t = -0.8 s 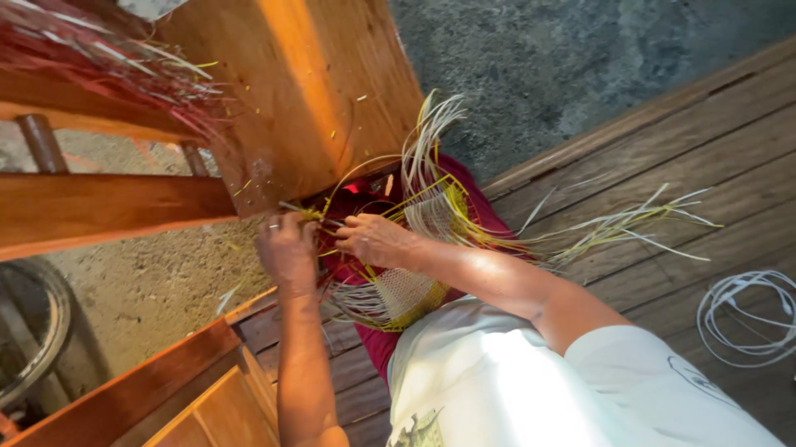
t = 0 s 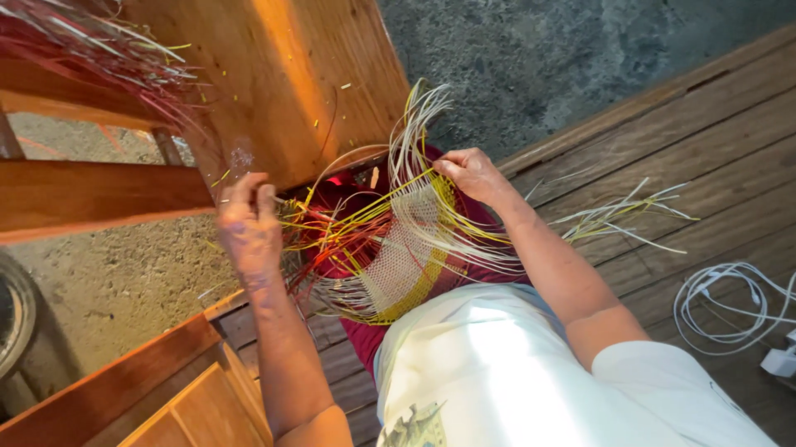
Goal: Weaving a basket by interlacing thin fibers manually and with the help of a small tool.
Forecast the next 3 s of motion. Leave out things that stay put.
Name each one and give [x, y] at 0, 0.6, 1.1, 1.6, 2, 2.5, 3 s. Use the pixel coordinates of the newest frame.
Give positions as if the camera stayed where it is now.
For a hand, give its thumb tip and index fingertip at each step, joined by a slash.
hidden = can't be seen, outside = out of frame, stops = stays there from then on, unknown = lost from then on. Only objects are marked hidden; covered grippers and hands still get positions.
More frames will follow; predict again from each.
left hand: [280, 189]/[284, 186] [385, 212]/[379, 211] [391, 195]/[384, 194] [387, 204]/[383, 197] [387, 209]/[384, 203] [387, 208]/[389, 203] [388, 208]/[390, 207]
right hand: [437, 170]/[434, 170] [436, 171]/[434, 170] [436, 171]/[433, 170] [441, 165]/[435, 165] [432, 169]/[428, 167] [441, 208]/[428, 174] [414, 243]/[414, 246]

